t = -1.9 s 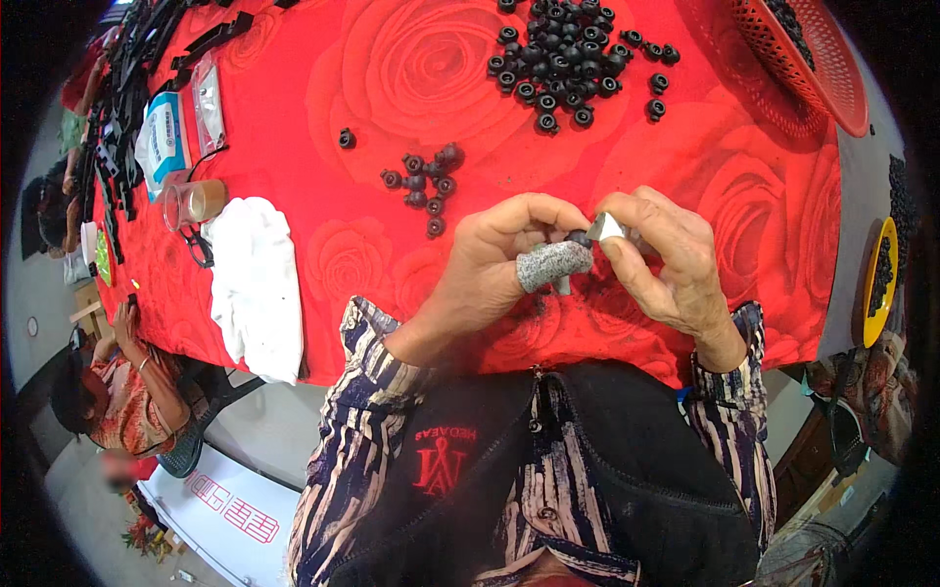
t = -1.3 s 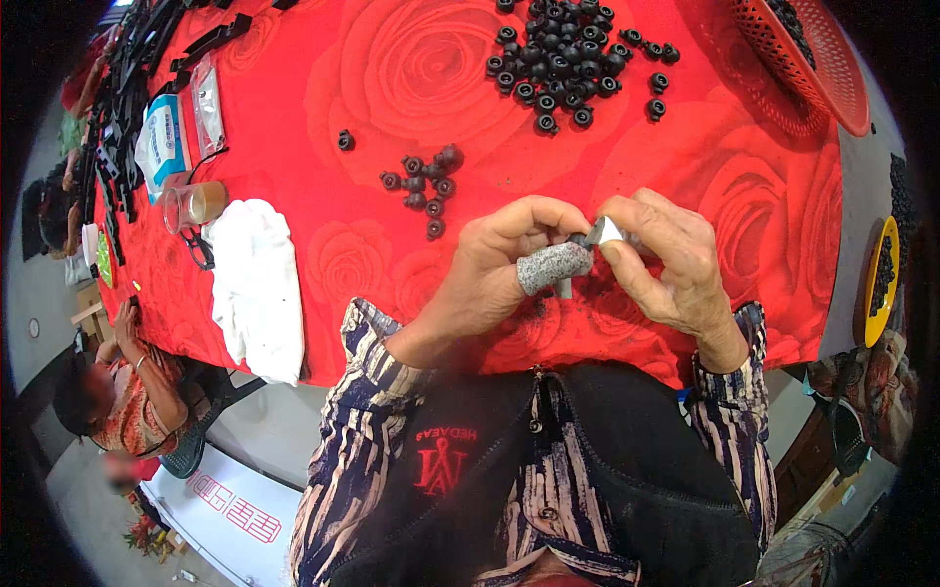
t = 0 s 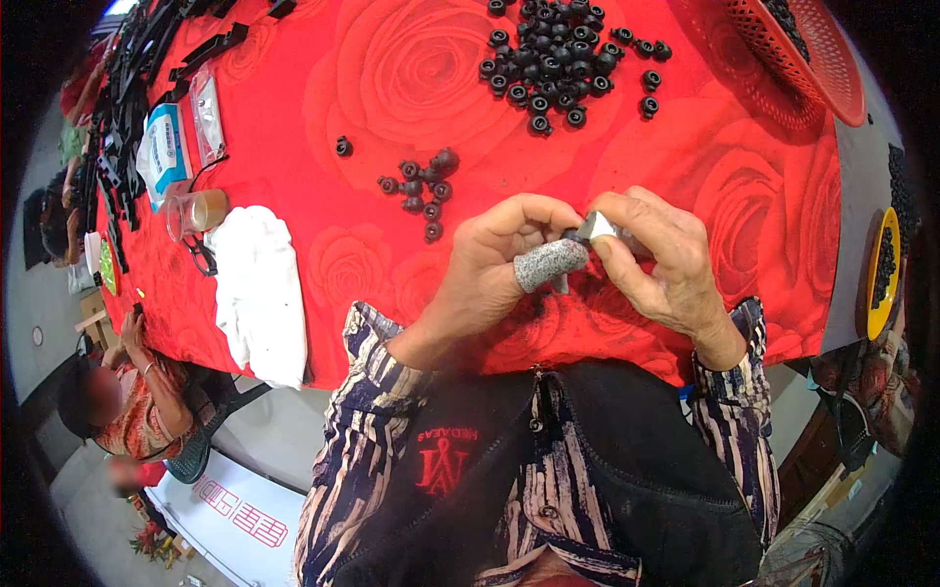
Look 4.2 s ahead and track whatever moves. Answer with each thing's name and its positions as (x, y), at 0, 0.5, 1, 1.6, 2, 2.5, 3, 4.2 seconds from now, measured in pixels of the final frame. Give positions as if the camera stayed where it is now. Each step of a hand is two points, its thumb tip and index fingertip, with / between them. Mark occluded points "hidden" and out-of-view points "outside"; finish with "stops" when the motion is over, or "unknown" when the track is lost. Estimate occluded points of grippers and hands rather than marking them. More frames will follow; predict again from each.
small metal trimming blade: (598, 226) (593, 231) (598, 269) (618, 247) (599, 226) (599, 230) (597, 229) (628, 313)
left hand: (570, 254)/(576, 221) (573, 253)/(580, 221) (565, 242)/(574, 230) (550, 239)/(565, 223) (565, 256)/(571, 226) (571, 264)/(575, 227) (568, 257)/(576, 229) (575, 314)/(582, 315)
right hand: (601, 243)/(599, 213) (599, 245)/(597, 221) (594, 267)/(576, 217) (594, 266)/(597, 226) (606, 236)/(599, 208) (602, 245)/(597, 215) (603, 242)/(599, 212) (583, 327)/(588, 302)

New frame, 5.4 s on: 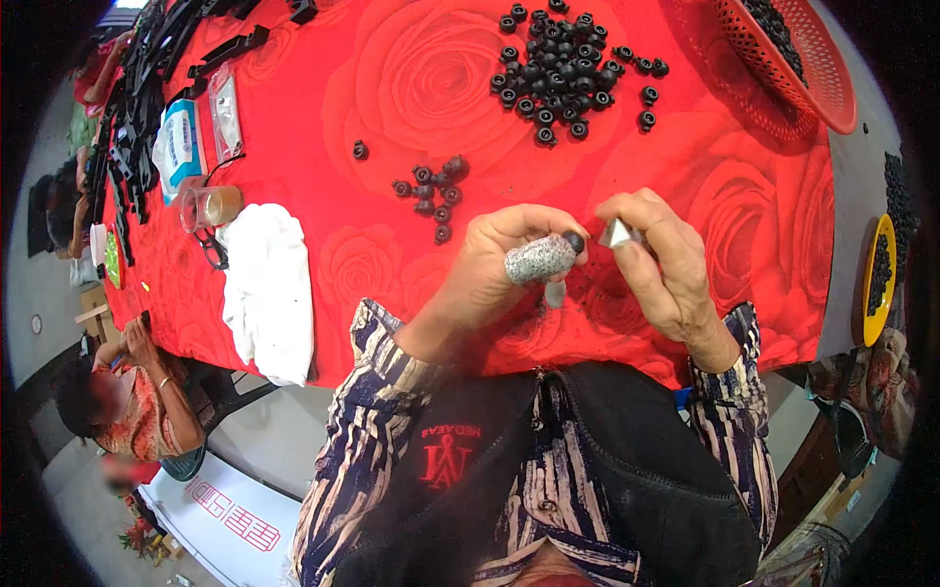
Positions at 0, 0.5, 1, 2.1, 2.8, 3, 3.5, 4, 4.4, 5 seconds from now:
left hand: (557, 243)/(575, 231) (563, 249)/(578, 230) (566, 250)/(580, 227) (572, 247)/(581, 226) (580, 267)/(578, 222) (580, 271)/(580, 224) (573, 260)/(576, 222) (572, 261)/(575, 223) (576, 265)/(576, 228) (573, 255)/(574, 223)

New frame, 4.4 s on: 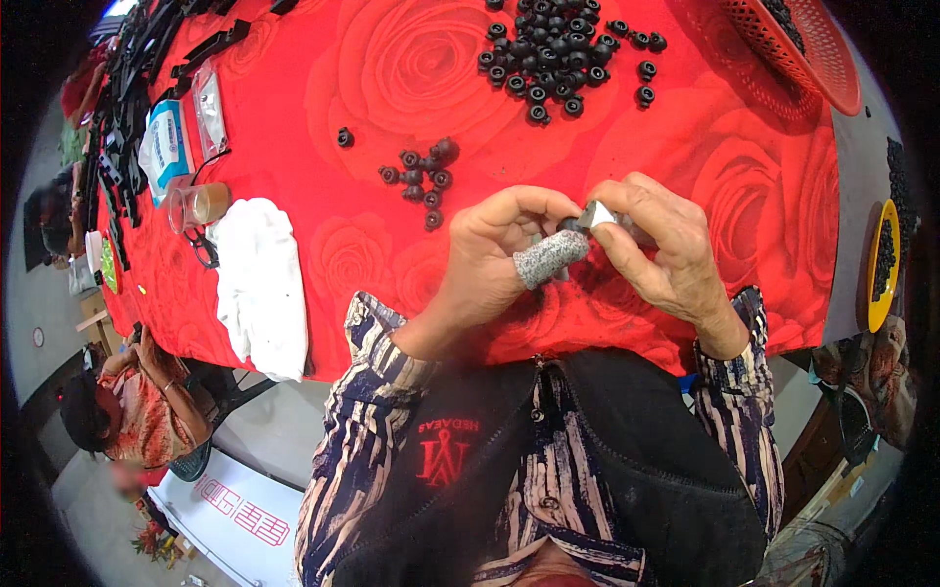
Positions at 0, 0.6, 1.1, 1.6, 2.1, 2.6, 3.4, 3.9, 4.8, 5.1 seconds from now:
small metal trimming blade: (598, 216) (599, 210) (597, 211) (596, 212) (594, 214) (601, 267) (635, 296) (623, 303) (625, 227) (610, 229)
left hand: (574, 249)/(572, 210) (570, 239)/(571, 205) (570, 238)/(570, 205) (571, 237)/(571, 204) (568, 235)/(572, 202) (568, 241)/(577, 234) (561, 246)/(583, 227) stops

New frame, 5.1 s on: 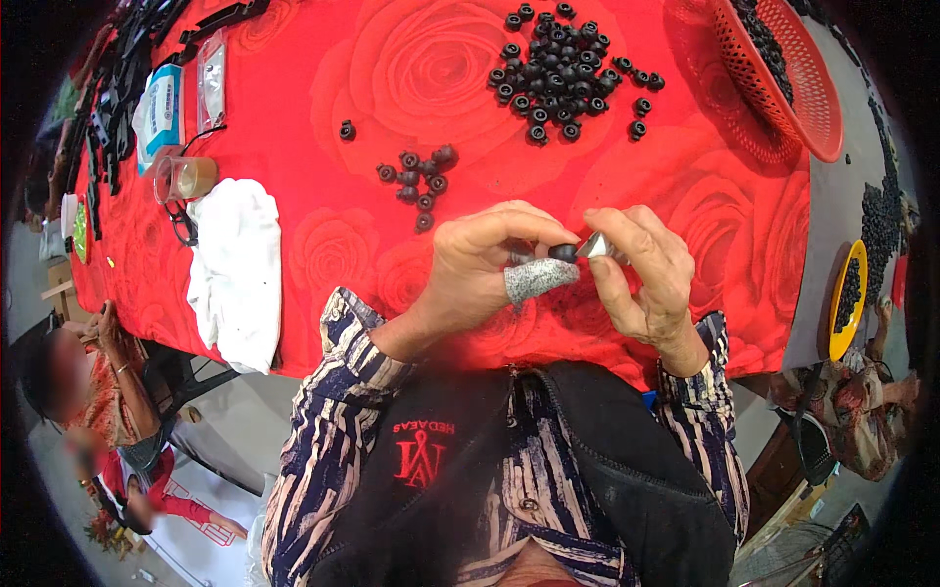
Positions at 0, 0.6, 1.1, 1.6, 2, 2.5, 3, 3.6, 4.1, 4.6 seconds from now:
small metal trimming blade: (595, 247) (591, 240) (589, 241) (593, 233) (588, 235) (586, 233) (589, 272) (609, 335) (603, 315) (611, 301)
round black plastic cap: (562, 252) (564, 250) (563, 249) (564, 243) (562, 242) (561, 235) (568, 249) (576, 266) (574, 265) hidden
left hand: (565, 279)/(569, 238) (565, 276)/(569, 238) (563, 275)/(570, 237) (566, 265)/(573, 233) (567, 262)/(572, 230) (564, 254)/(570, 223) (559, 250)/(574, 247) (548, 249)/(578, 256) (555, 257)/(583, 259) (565, 272)/(587, 271)
right hand: (598, 254)/(595, 216) (593, 251)/(592, 217) (592, 253)/(590, 218) (593, 245)/(593, 214) (589, 246)/(589, 215) (586, 244)/(590, 213) (578, 277)/(578, 234) (573, 284)/(591, 269) (572, 280)/(584, 262) (571, 288)/(580, 259)

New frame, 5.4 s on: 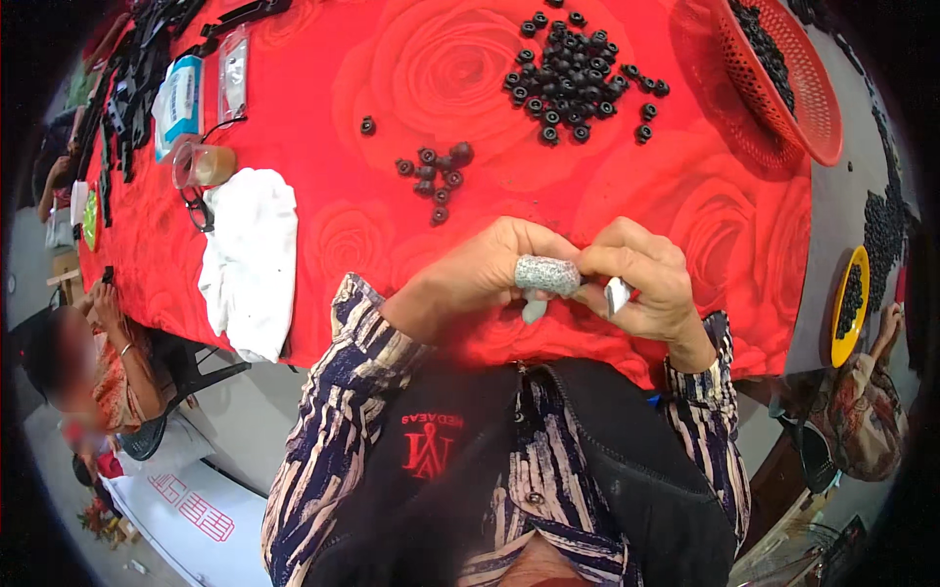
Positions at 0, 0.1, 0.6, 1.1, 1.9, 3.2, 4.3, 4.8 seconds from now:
small metal trimming blade: (617, 295) (621, 300) (614, 317) (612, 238) (599, 236) (589, 212) (583, 195) (592, 187)
handful of black plastic caps: (435, 173) (435, 173) (435, 173) (435, 173) (435, 173) (446, 175) (421, 246) hidden
left hand: (572, 275)/(584, 282) (572, 283)/(583, 292) (560, 254)/(583, 254) (562, 255)/(578, 251) (565, 248)/(577, 238) (447, 142)/(441, 124) (459, 242)/(447, 220) (408, 288)/(399, 281)
right hand: (576, 290)/(580, 262) (577, 300)/(579, 272) (585, 285)/(579, 254) (607, 257)/(603, 220) (598, 248)/(600, 223) (589, 223)/(589, 205) (586, 204)/(585, 187) (593, 197)/(591, 177)

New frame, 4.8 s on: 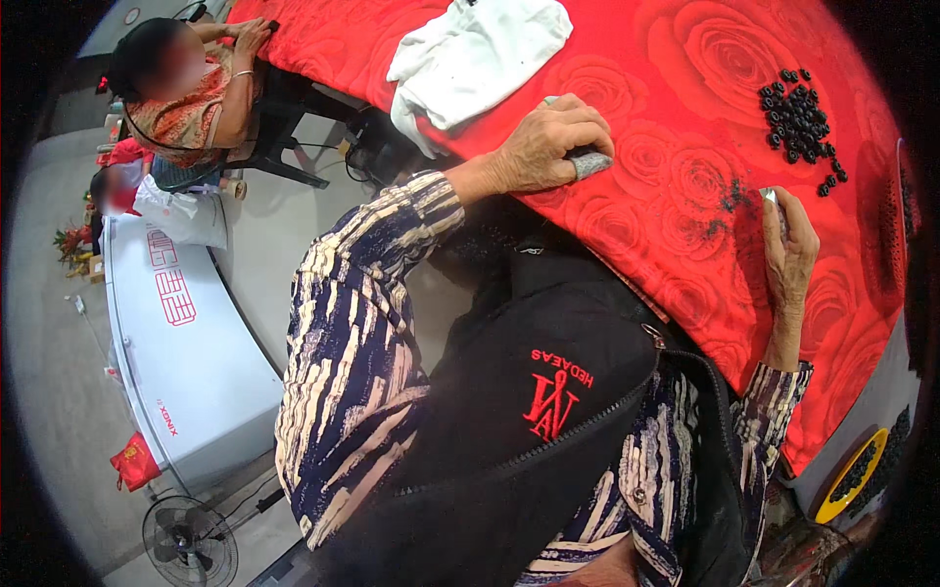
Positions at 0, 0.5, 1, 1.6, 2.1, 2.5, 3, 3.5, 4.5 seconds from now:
small metal trimming blade: (770, 197) (770, 190) (792, 196) (792, 193) (787, 197) (782, 197) (779, 198) (780, 198) (777, 206)
cluster of black plastic caps: hidden hidden hidden (779, 131) (772, 155) stops
round black plastic cap: hidden hidden hidden hidden (737, 160) (728, 165) (723, 171) (735, 176) (762, 188)
left hand: (602, 166)/(603, 154) (493, 200)/(490, 185) (611, 195)/(611, 163) (770, 150)/(772, 122) (730, 170)/(739, 136) (729, 158)/(725, 140) (724, 168)/(722, 156) (715, 176)/(739, 175) (752, 177)/(752, 195)
right hand: (769, 202)/(771, 191) (771, 195)/(773, 185) (798, 202)/(787, 192) (794, 200)/(779, 191) (788, 202)/(776, 195) (784, 202)/(773, 195) (779, 203)/(772, 196) (781, 204)/(772, 195) (754, 200)/(769, 179)

